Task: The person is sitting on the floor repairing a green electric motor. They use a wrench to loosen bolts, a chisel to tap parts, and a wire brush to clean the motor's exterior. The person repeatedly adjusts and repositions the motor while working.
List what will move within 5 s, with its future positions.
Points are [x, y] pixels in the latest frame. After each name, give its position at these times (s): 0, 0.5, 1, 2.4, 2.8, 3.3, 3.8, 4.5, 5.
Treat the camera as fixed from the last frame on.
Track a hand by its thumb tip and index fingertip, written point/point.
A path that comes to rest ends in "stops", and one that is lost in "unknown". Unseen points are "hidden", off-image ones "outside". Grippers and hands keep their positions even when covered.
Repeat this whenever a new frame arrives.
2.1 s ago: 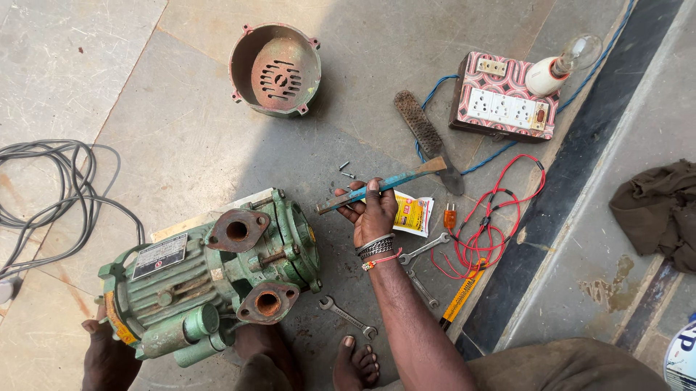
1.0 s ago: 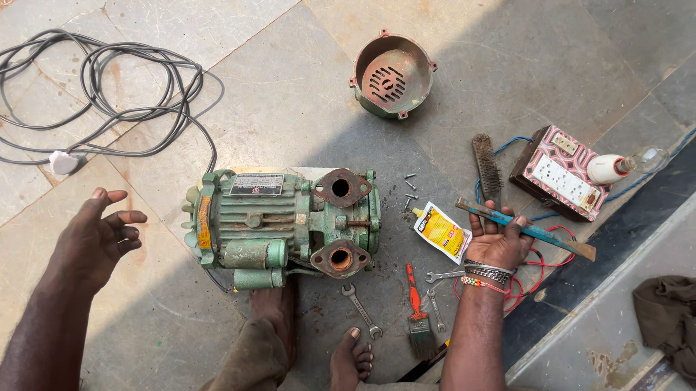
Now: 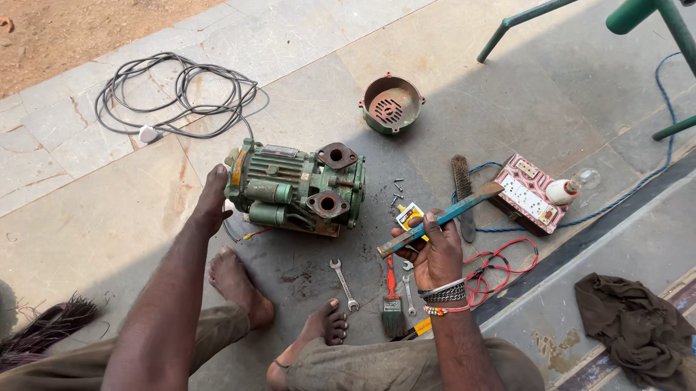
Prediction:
green electric pump motor: [296, 188] [320, 218] [336, 215] [290, 217] [262, 217] [263, 217] [268, 215] [268, 215] [257, 220]
blue metal chisel: [442, 219] [469, 251] [473, 257] [440, 244] [431, 277] [404, 264] [464, 247] [451, 239] [405, 214]
left hand: [224, 167]/[222, 163] [241, 184]/[251, 185] [247, 178]/[271, 185] [212, 177]/[221, 168] [191, 183]/[203, 176] [190, 185]/[203, 176] [185, 153]/[190, 182] [165, 151]/[172, 180] [191, 181]/[203, 183]
right hand: [433, 216]/[428, 215] [461, 249]/[454, 251] [470, 250]/[461, 254] [434, 242]/[426, 242] [418, 259]/[421, 258] [400, 253]/[403, 251] [429, 246]/[434, 242] [423, 240]/[429, 236] [404, 206]/[403, 208]

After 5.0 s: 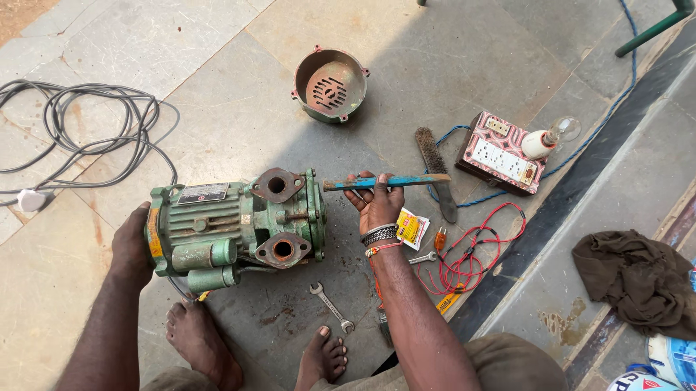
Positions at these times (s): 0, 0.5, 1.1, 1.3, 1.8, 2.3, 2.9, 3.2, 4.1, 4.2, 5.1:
green electric pump motor: [234, 228] [232, 234] [230, 234] [229, 233] [231, 226] [231, 226] [221, 228] [215, 228] [190, 240] [190, 241] [260, 214]
blue metal chisel: [387, 181] [442, 172] [402, 177] [396, 173] [452, 164] [437, 164] [408, 166] [396, 169] [424, 192] [436, 197] [504, 189]
left hand: [144, 206]/[159, 204] [140, 214]/[154, 211] [138, 215]/[151, 212] [127, 227]/[154, 215] [16, 179]/[53, 183] [91, 205]/[128, 218] [107, 210]/[142, 224] [33, 205]/[73, 207] [90, 222]/[114, 220] [92, 221]/[116, 219] [117, 183]/[135, 184]
right hand: [385, 174]/[383, 176] [424, 159]/[424, 161] [399, 166]/[398, 168] [372, 172]/[376, 174] [418, 171]/[423, 171] [407, 173]/[412, 172] [380, 180]/[391, 173] [378, 175]/[382, 173] [401, 182]/[403, 183] [403, 182]/[405, 184] [458, 198]/[455, 196]

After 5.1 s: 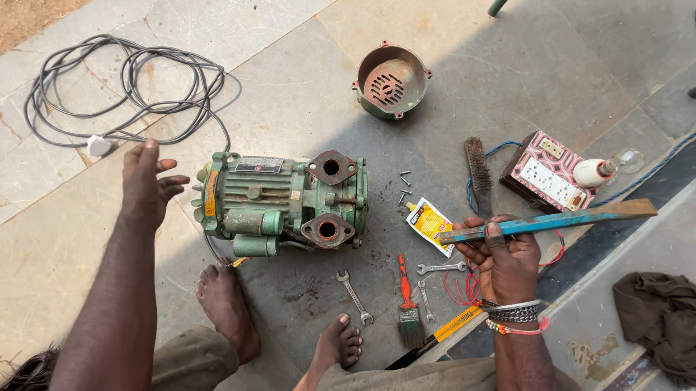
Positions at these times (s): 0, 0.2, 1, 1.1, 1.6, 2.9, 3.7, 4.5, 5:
green electric pump motor: [283, 202] [278, 208] [275, 197] [276, 196] [297, 193] [277, 202] [275, 202] [267, 208] [269, 210]
blue metal chisel: [546, 223] [498, 222] [483, 226] [480, 225] [467, 221] [455, 223] [470, 248] [470, 245] [453, 270]
left hand: [153, 148]/[169, 151] [182, 182]/[206, 180] [180, 170]/[209, 173] [183, 162]/[208, 180] [191, 163]/[219, 165] [183, 178]/[201, 173] [194, 168]/[197, 162] stops
right hand: [493, 223]/[490, 220] [463, 231]/[457, 227] [440, 216]/[434, 212] [441, 216]/[434, 211] [456, 212]/[447, 215] [432, 227]/[426, 225] [454, 224]/[452, 221] [448, 253]/[459, 247] [392, 267]/[401, 254]

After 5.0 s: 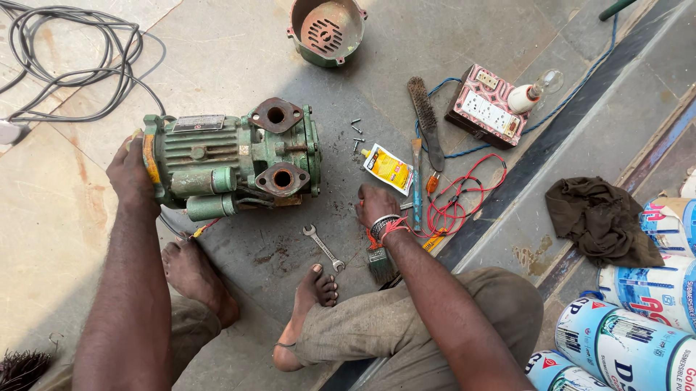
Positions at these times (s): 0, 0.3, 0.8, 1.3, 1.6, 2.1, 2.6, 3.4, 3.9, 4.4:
large open-ended steel wrench: [323, 248] [311, 243] [310, 203] [192, 327] [259, 243] [236, 221] [258, 163] [250, 105] [202, 93] hidden
left hand: [138, 131]/[141, 128] [143, 132]/[142, 129] [168, 120]/[138, 101] [321, 168]/[312, 134] [321, 163]/[308, 133] [317, 155]/[311, 126] [318, 143]/[316, 128] [323, 137]/[317, 130] [327, 133]/[319, 130] [327, 131]/[321, 129]
right hand: [359, 208]/[365, 195] [322, 248]/[325, 229] [362, 176]/[353, 175] [363, 214]/[356, 211] [365, 179]/[358, 174] [320, 166]/[317, 159] [312, 141]/[323, 150] [310, 125]/[314, 137] [316, 125]/[316, 140] [318, 117]/[314, 131]

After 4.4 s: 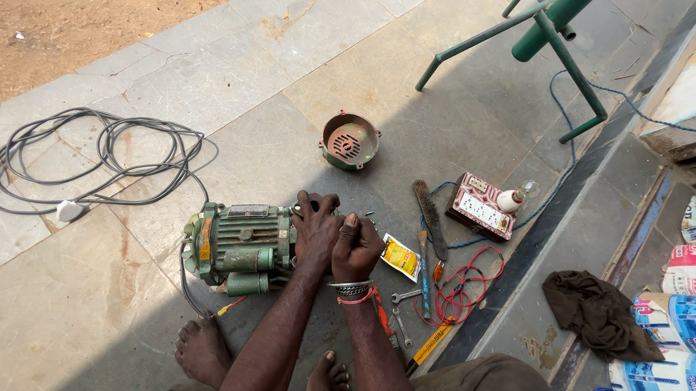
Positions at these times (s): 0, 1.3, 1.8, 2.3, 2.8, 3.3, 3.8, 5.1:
large open-ended steel wrench: hidden [347, 202] hidden hidden hidden [341, 197] [390, 177] hidden
left hand: [351, 226]/[345, 223] [337, 220]/[319, 203] [341, 210]/[328, 204] [342, 215]/[329, 204] [332, 215]/[331, 205] [331, 215]/[331, 206] [330, 217]/[328, 205] [335, 232]/[323, 204]
right hand: [351, 216]/[345, 227] [365, 180]/[357, 194] [340, 130]/[338, 152] [341, 129]/[338, 153] [340, 124]/[337, 147] [329, 123]/[331, 143] [394, 181]/[393, 188] [347, 251]/[333, 269]

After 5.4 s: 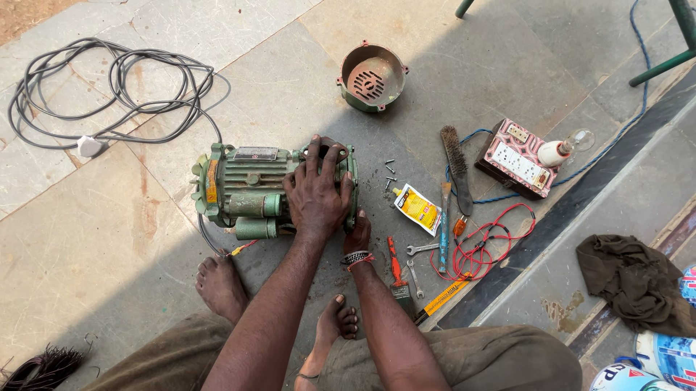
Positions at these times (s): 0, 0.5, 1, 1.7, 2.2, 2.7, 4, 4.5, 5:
large open-ended steel wrench: hidden hidden [352, 224] [356, 224] [359, 227] [360, 231] [369, 265] [371, 240] [340, 137]
left hand: [347, 177]/[335, 146] [346, 177]/[334, 146] [346, 177]/[335, 146] [356, 190]/[344, 160] [344, 210]/[367, 178] [351, 216]/[366, 181] [338, 225]/[361, 174] [335, 227]/[335, 172] [248, 151]/[214, 151]
right hand: [367, 199]/[343, 200] [373, 197]/[356, 213] [364, 212]/[345, 232] [358, 219]/[347, 239] [358, 223]/[350, 253] [359, 223]/[353, 252] [360, 260]/[358, 262] [361, 236]/[363, 238] [317, 160]/[338, 149]

